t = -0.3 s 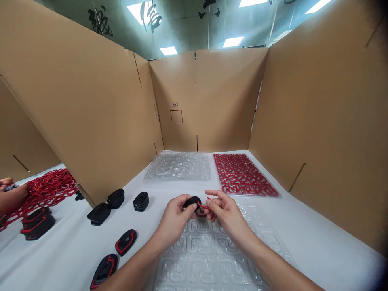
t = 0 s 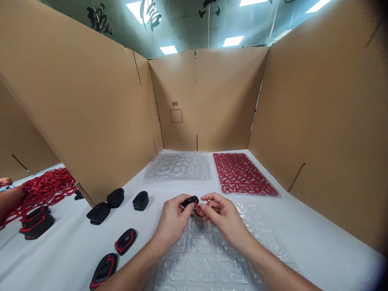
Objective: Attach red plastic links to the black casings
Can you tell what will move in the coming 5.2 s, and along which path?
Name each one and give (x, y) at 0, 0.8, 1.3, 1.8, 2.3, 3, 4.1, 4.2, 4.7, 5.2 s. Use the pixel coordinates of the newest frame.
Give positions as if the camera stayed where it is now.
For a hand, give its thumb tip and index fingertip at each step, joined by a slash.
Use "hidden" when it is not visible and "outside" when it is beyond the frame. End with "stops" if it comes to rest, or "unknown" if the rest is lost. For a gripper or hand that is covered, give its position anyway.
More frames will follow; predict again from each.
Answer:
black plastic casing: (190, 202) (195, 206) (194, 209) (196, 211) (192, 202) (191, 203) (190, 201) (190, 201) (192, 200) (194, 202)
red plastic link: (202, 205) (205, 204) (202, 203) (204, 204) (205, 204) (201, 203) (203, 199) (203, 199) (204, 198) (203, 203)
left hand: (195, 204)/(199, 205) (203, 211)/(204, 201) (203, 214)/(203, 201) (204, 217)/(207, 203) (199, 203)/(199, 195) (199, 203)/(202, 203) (195, 204)/(199, 202) (194, 203)/(198, 202) (197, 204)/(200, 199) (201, 207)/(201, 205)
right hand: (200, 204)/(201, 201) (207, 201)/(202, 196) (205, 204)/(202, 209) (207, 204)/(206, 213) (205, 199)/(205, 201) (202, 205)/(200, 198) (206, 196)/(205, 197) (207, 197)/(204, 196) (203, 200)/(202, 205) (203, 202)/(201, 197)

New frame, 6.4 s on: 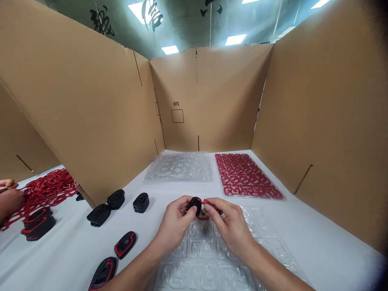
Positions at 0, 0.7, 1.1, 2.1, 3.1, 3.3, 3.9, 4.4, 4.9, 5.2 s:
red plastic link: (203, 203) (202, 202) (206, 199) (198, 210) (200, 205) (203, 204) (200, 209) (201, 205) (208, 201) (208, 200)
left hand: (199, 207)/(202, 205) (198, 207)/(204, 201) (197, 207)/(200, 196) (197, 207)/(199, 206) (195, 201)/(195, 201) (196, 200)/(195, 203) (196, 206)/(192, 209) (195, 201)/(196, 199) (196, 201)/(201, 199) (195, 199)/(201, 199)
right hand: (206, 206)/(200, 209) (204, 217)/(197, 201) (202, 205)/(201, 213) (199, 215)/(199, 228) (203, 206)/(201, 216) (208, 200)/(202, 208) (200, 212)/(199, 217) (206, 206)/(200, 213) (213, 197)/(208, 204) (213, 196)/(210, 205)

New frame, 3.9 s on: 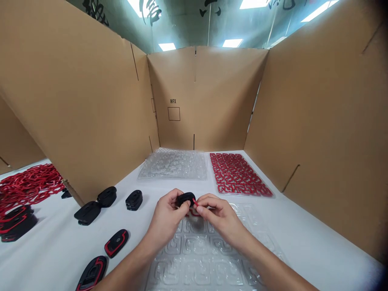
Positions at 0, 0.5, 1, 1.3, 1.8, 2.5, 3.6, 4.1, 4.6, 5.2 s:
red plastic link: (196, 205) (197, 200) (204, 197) (204, 196) (200, 202) (195, 207) (201, 200) (202, 202) (196, 203) (201, 197)
left hand: (192, 202)/(189, 204) (192, 196)/(192, 194) (192, 196)/(198, 194) (192, 194)/(197, 194) (195, 202)/(195, 199) (194, 200)/(191, 196) stops
right hand: (197, 207)/(195, 212) (202, 201)/(196, 209) (210, 192)/(204, 200) (210, 192)/(206, 200) (206, 197)/(204, 208) (196, 211)/(199, 218) (206, 194)/(207, 207) (204, 196)/(209, 208) (197, 205)/(198, 208) (205, 195)/(206, 201)

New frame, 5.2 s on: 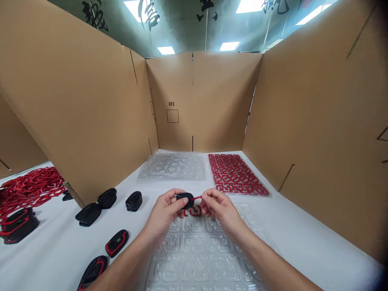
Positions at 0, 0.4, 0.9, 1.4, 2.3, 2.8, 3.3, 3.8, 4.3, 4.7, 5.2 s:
black plastic casing: (185, 200) (188, 202) (193, 202) (193, 202) (190, 208) (191, 208) (190, 208) (187, 208) (188, 208) (183, 203) (185, 205)
left hand: (190, 199)/(189, 197) (192, 200)/(191, 195) (199, 207)/(201, 195) (199, 207)/(199, 191) (194, 198)/(199, 205) (194, 198)/(200, 205) (193, 205)/(197, 206) (194, 206)/(195, 209) (194, 205)/(195, 205) (189, 202)/(190, 203) (191, 203)/(192, 201)
right hand: (202, 195)/(203, 201) (200, 196)/(200, 206) (206, 193)/(205, 197) (203, 194)/(205, 197) (197, 203)/(200, 216) (205, 195)/(207, 208) (203, 197)/(203, 208) (203, 196)/(203, 210) (207, 191)/(204, 201) (199, 197)/(197, 195) (199, 202)/(193, 205)

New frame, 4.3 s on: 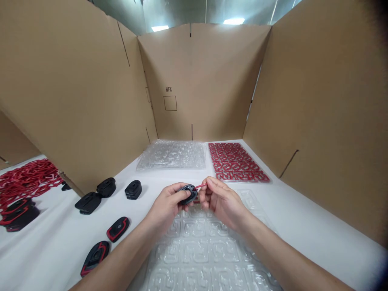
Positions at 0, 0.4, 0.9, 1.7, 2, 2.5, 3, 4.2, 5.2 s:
black plastic casing: (188, 195) (183, 191) (185, 192) (185, 192) (185, 192) (185, 191) (184, 187) (178, 185) (184, 200)
red plastic link: (199, 188) (195, 186) (197, 189) (197, 190) (195, 191) (197, 191) (208, 184) (205, 182) (208, 178)
left hand: (194, 192)/(196, 192) (189, 189)/(190, 190) (191, 190)/(192, 188) (192, 192)/(192, 191) (191, 192)/(192, 191) (191, 191)/(192, 187) (188, 183)/(193, 180) (188, 181)/(190, 185) (189, 182)/(192, 194)
right hand: (208, 178)/(204, 188) (199, 184)/(198, 182) (200, 189)/(194, 192) (204, 192)/(197, 192) (200, 193)/(196, 194) (201, 187)/(198, 197) (209, 175)/(206, 182) (206, 178)/(204, 178) (209, 175)/(208, 178)

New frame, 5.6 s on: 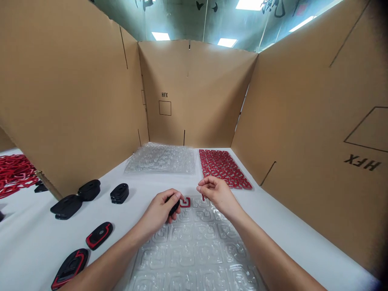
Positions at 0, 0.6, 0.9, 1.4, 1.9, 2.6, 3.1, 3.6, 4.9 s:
red plastic link: (202, 192) (199, 190) (195, 196) (180, 198) (179, 191) (206, 197) (203, 202) stops
left hand: (184, 193)/(184, 201) (188, 199)/(184, 206) (191, 204)/(190, 203) (183, 197)/(182, 209) (184, 191)/(186, 197) (184, 198)/(184, 204) (186, 198)/(185, 205) (168, 178)/(183, 187) (184, 206)/(187, 196)
right hand: (196, 187)/(199, 187) (199, 190)/(198, 186) (195, 188)/(194, 187) (183, 203)/(185, 207) (188, 197)/(183, 193) (206, 190)/(207, 195) (206, 195)/(202, 200) (206, 180)/(201, 184) (186, 209)/(182, 203)

